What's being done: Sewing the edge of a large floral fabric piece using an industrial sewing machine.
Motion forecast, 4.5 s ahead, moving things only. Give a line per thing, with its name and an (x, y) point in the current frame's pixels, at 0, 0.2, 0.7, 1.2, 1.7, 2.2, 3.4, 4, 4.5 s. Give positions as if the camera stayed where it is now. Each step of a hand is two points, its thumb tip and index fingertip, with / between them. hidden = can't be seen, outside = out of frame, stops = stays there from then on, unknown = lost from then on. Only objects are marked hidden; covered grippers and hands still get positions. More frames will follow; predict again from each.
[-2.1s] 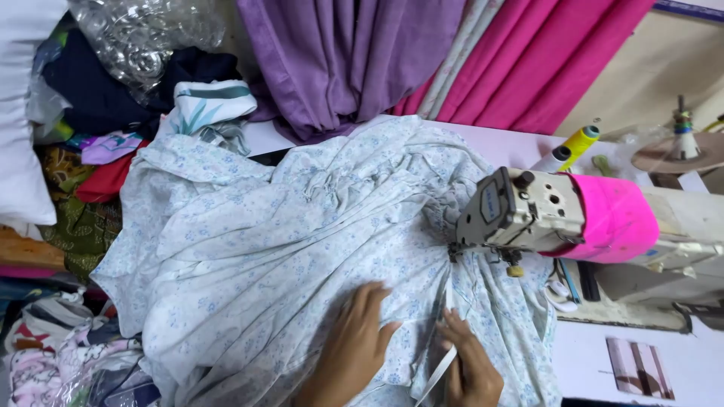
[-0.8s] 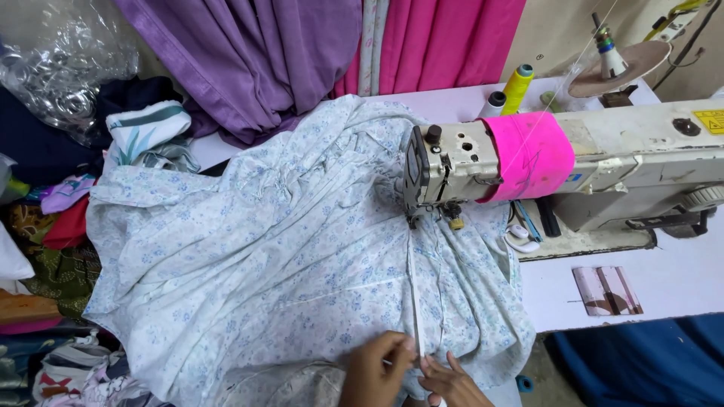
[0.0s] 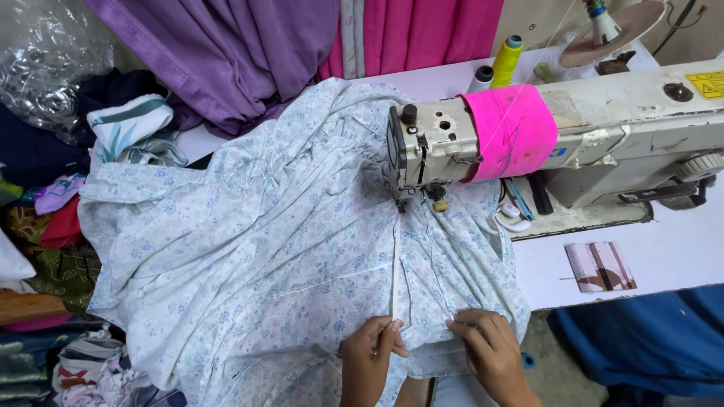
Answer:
white elastic strip: (395, 288) (398, 291) (416, 303) (408, 293) (405, 283) (408, 286) (415, 297) stops
left hand: (396, 322)/(404, 331) (401, 330)/(413, 341) (428, 355)/(429, 371) (373, 300)/(354, 259) (405, 283)/(402, 276) (405, 284)/(403, 272) (403, 301)/(409, 281) (412, 308)/(418, 293) (400, 308)/(417, 305)
right hand: (462, 328)/(452, 324) (445, 336)/(443, 325) (408, 300)/(404, 295) (426, 303)/(410, 298) (422, 312)/(414, 315) (427, 316)/(417, 319) (423, 321)/(417, 322) (423, 325)/(419, 330) (408, 328)/(412, 327)

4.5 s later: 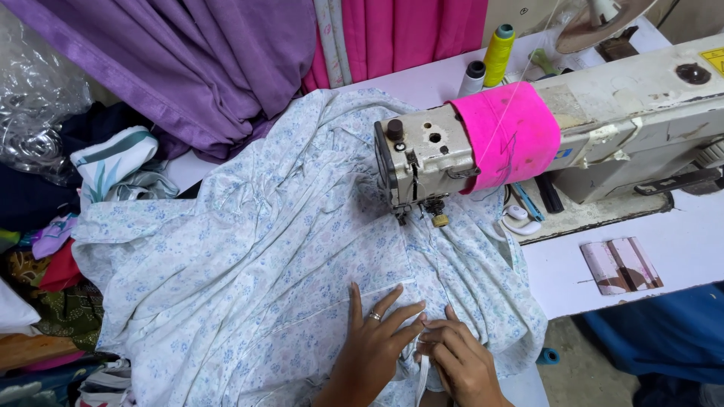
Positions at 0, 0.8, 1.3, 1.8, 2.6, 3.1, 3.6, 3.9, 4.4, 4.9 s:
light blue floral fabric: (303, 260) (293, 259) (296, 243) (306, 235) (320, 232) (316, 230) (301, 232) (286, 237) (277, 244) (276, 241)
white elastic strip: (420, 322) (415, 307) (422, 284) (435, 277) (432, 276) (430, 275) (425, 263) (418, 256) (411, 254) (407, 248)
left hand: (406, 332)/(424, 327) (421, 336)/(415, 327) (366, 225)/(373, 215) (378, 208)/(383, 201) (397, 203)/(391, 172) (401, 199)/(390, 172) (374, 188)/(378, 179) (367, 182)/(374, 174) (357, 169)/(370, 170) (361, 155)/(367, 160)
right hand: (417, 353)/(421, 352) (409, 342)/(414, 354) (420, 340)/(427, 301) (443, 336)/(438, 310) (438, 328)/(446, 324) (434, 321)/(441, 321) (409, 314)/(435, 324) (398, 316)/(427, 315) (405, 294)/(417, 306) (408, 281)/(415, 296)

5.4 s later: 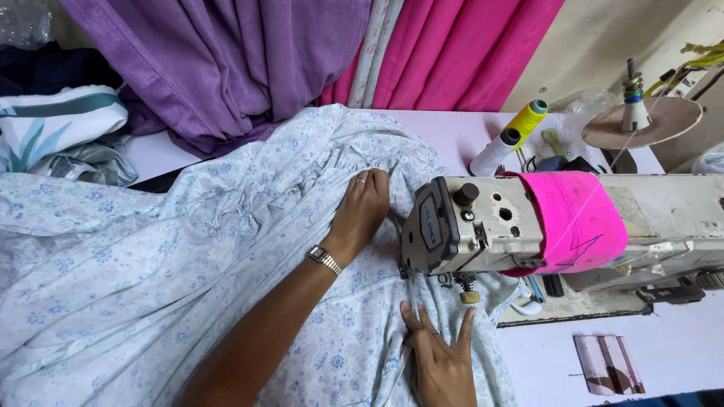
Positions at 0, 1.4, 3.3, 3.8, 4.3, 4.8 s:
light blue floral fabric: (260, 269) (221, 314) (302, 303) (315, 306) (310, 310) (295, 301)
white elastic strip: (409, 300) (385, 400) (411, 379) (424, 370) (445, 388) outside
left hand: (379, 182)/(381, 189) (356, 308)/(355, 285) (423, 389)/(434, 386) (408, 393)/(436, 388) outside/(449, 404) (413, 366)/(405, 345)
right hand: (413, 338)/(411, 347) (387, 368)/(387, 367) outside outside/(444, 405) (439, 383)/(430, 358) (446, 374)/(433, 358)

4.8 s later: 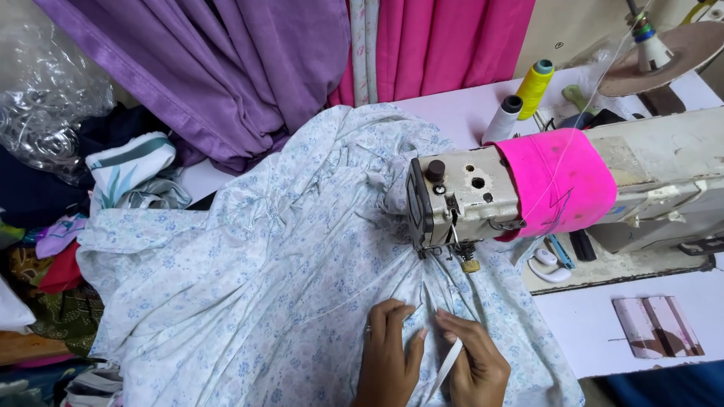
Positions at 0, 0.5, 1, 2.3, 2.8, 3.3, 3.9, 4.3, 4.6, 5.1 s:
light blue floral fabric: (311, 277) (315, 270) (314, 265) (322, 261) (324, 259) (320, 260) (315, 260) stops
white elastic strip: (447, 362) (429, 332) (431, 337) (441, 348) (442, 345) (435, 339) (427, 334) (425, 333) (421, 333) (419, 327)
left hand: (422, 327)/(415, 310) (419, 322)/(420, 309) (419, 328)/(420, 321) (444, 325)/(440, 323) (441, 321)/(441, 319) (435, 315)/(433, 313) (425, 301)/(426, 301) (423, 299)/(427, 295) (417, 292)/(425, 288) (420, 282)/(421, 286)
right hand: (450, 330)/(437, 317) (430, 343)/(424, 329) (428, 350)/(425, 335) (436, 349)/(436, 333) (436, 345)/(434, 327) (431, 338)/(429, 318) (425, 324)/(424, 310) (424, 322)/(422, 308) (423, 315)/(420, 301) (422, 305)/(419, 294)

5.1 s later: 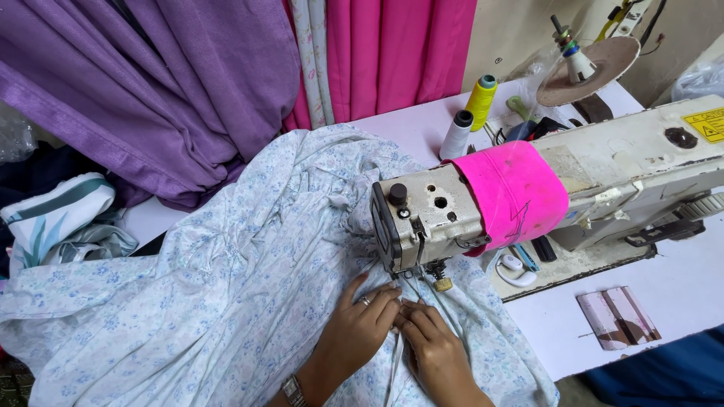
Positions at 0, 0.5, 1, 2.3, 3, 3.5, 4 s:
light blue floral fabric: (277, 292) (278, 289) (277, 289) (259, 325) (259, 326) (251, 324) (271, 309)
white elastic strip: (398, 353) (393, 347) (388, 347) (387, 371) (386, 351) (392, 323) (413, 318)
left hand: (394, 306)/(395, 309) (386, 300)/(392, 294) (385, 293)/(386, 290) unknown
right hand: (399, 329)/(394, 317) (395, 318)/(390, 306) (393, 312)/(388, 296) (391, 345)/(383, 331) (389, 345)/(380, 326) (376, 369)/(375, 349) (402, 370)/(408, 354)

